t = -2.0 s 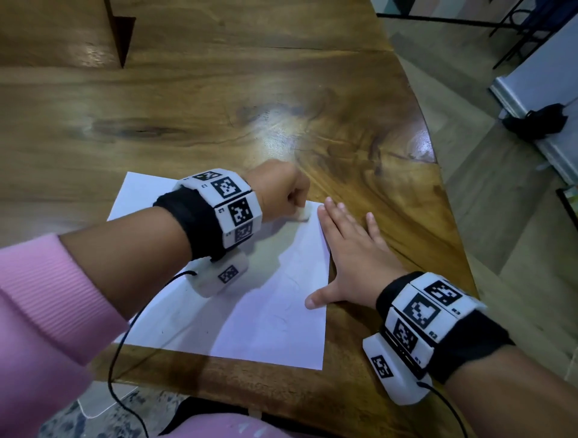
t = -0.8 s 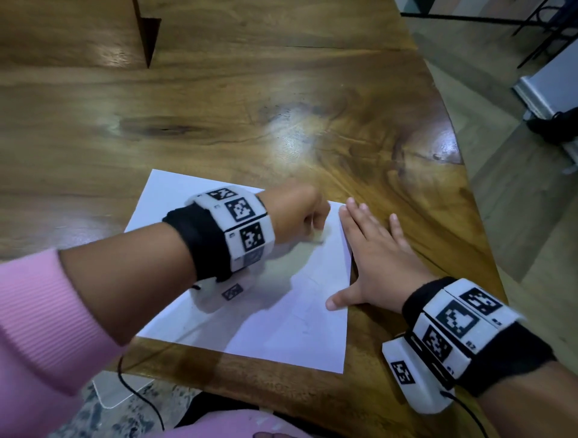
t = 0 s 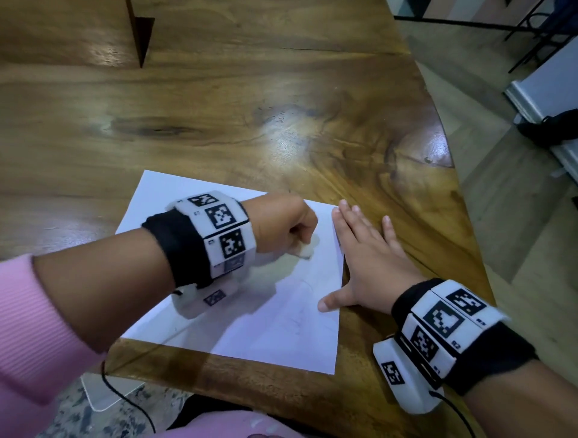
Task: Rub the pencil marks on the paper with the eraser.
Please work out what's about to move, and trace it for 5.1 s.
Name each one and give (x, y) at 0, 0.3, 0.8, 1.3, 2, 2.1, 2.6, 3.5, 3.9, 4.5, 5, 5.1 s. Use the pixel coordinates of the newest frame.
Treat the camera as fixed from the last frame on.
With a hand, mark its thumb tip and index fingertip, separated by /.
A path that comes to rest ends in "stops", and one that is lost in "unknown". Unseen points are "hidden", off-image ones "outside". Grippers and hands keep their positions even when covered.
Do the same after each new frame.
small white eraser: (303, 251) (306, 282) (305, 277) (302, 224) (307, 267) (298, 297) (305, 296) (293, 278) (293, 289) (302, 331) (293, 320) (292, 319)
left hand: (308, 245)/(306, 241) (309, 274)/(301, 271) (308, 274)/(303, 269) (304, 228)/(301, 222) (312, 262)/(304, 260) (299, 287)/(297, 289) (309, 289)/(303, 287) (291, 273)/(290, 277) (288, 283)/(287, 285) (304, 322)/(296, 323) (294, 309)/(293, 309) (297, 313)/(292, 310)
right hand: (311, 309)/(335, 203) (311, 309)/(335, 204) (312, 310)/(335, 204) (312, 309)/(334, 204) (311, 309)/(335, 204) (311, 309)/(335, 204) (315, 318)/(336, 205) (315, 318)/(335, 206) (315, 318)/(336, 205) (313, 318)/(336, 205) (320, 321)/(334, 207) (315, 313)/(333, 207)

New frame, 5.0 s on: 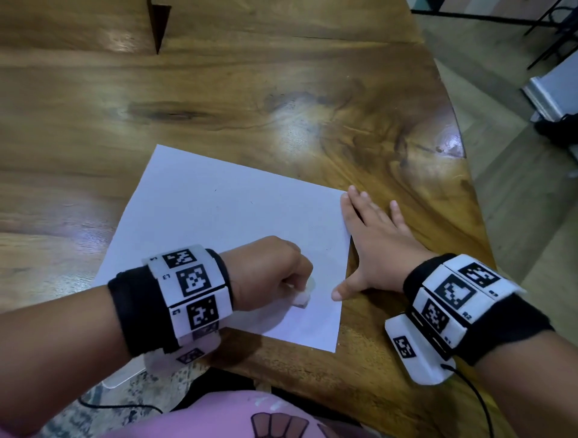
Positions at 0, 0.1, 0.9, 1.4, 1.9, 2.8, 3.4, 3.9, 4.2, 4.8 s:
small white eraser: (300, 299) (299, 298) (301, 285) (279, 313) (287, 302) (287, 298) (299, 321) (328, 289) (321, 317) (334, 315)
left hand: (301, 288)/(300, 289) (304, 293)/(299, 289) (305, 277)/(297, 280) (284, 303)/(278, 306) (285, 287)/(279, 293) (282, 285)/(286, 292) (299, 297)/(297, 297) (338, 279)/(336, 273) (330, 306)/(327, 306) (340, 303)/(329, 303)
right hand: (326, 302)/(343, 192) (321, 294)/(342, 192) (323, 277)/(340, 191) (323, 276)/(340, 190) (322, 275)/(340, 190) (323, 276)/(339, 191) (321, 275)/(340, 189) (325, 271)/(327, 192) (324, 268)/(327, 192) (326, 265)/(326, 191)

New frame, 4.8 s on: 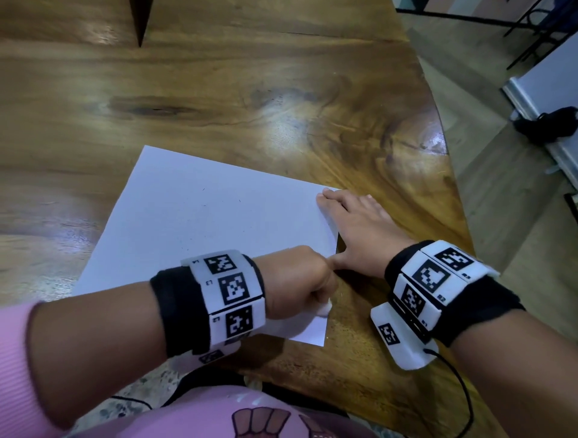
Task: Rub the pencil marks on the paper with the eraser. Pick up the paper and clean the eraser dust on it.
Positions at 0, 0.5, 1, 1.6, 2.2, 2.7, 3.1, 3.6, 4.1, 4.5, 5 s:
small white eraser: (322, 309) (318, 303) (318, 280) (266, 324) (283, 238) (312, 211) (316, 226) (304, 216) (292, 255) (241, 142) (238, 123)
left hand: (328, 297)/(318, 298) (321, 292)/(318, 293) (319, 272)/(316, 273) (264, 300)/(263, 302) (291, 238)/(281, 234) (315, 208)/(312, 203) (317, 223)/(318, 218) (306, 210)/(306, 205) (292, 243)/(293, 245) (241, 144)/(243, 136) (205, 133)/(209, 121)
right hand: (315, 261)/(314, 188) (312, 262)/(315, 188) (313, 262)/(314, 188) (313, 263)/(314, 189) (311, 265)/(314, 188) (311, 264)/(313, 188) (311, 266)/(313, 190) (311, 267)/(314, 187) (311, 264)/(314, 187) (311, 264)/(308, 187) (315, 226)/(339, 178)

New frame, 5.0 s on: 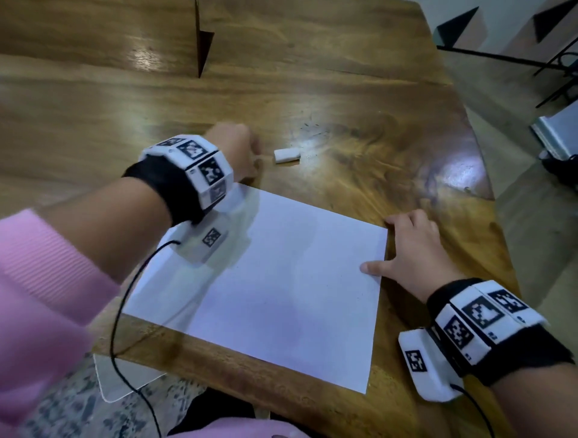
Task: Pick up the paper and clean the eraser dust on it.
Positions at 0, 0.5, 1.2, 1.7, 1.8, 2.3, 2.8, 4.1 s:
white sheet of paper: (273, 275) (267, 284) (287, 304) (286, 324) (270, 332) (84, 426) outside outside
left hand: (258, 163)/(261, 151) (218, 221)/(214, 185) (176, 282)/(180, 236) (172, 340)/(169, 312) (161, 364)/(165, 318) outside outside outside
right hand: (358, 263)/(383, 216) (357, 260)/(371, 244) (379, 241)/(372, 239) (374, 240)/(364, 237) (365, 242)/(354, 238) (219, 262)/(212, 265) (15, 391)/(15, 398) (149, 338)/(140, 326)

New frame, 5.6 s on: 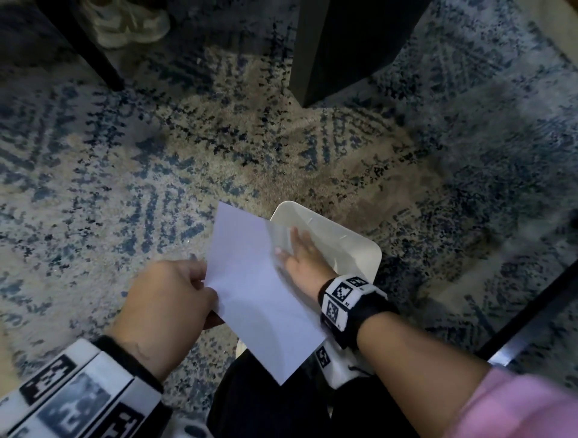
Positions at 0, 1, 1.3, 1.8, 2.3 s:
white sheet of paper: (262, 289) (272, 272) (264, 268) (252, 278) (251, 294)
left hand: (212, 300)/(237, 287) (218, 281)/(237, 274) (214, 283)/(236, 273) (196, 281)/(217, 269) (203, 287)/(232, 275)
right hand: (273, 250)/(286, 229) (234, 299)/(232, 256) (264, 280)/(269, 247) (287, 287)/(290, 279) (263, 258)/(270, 251)

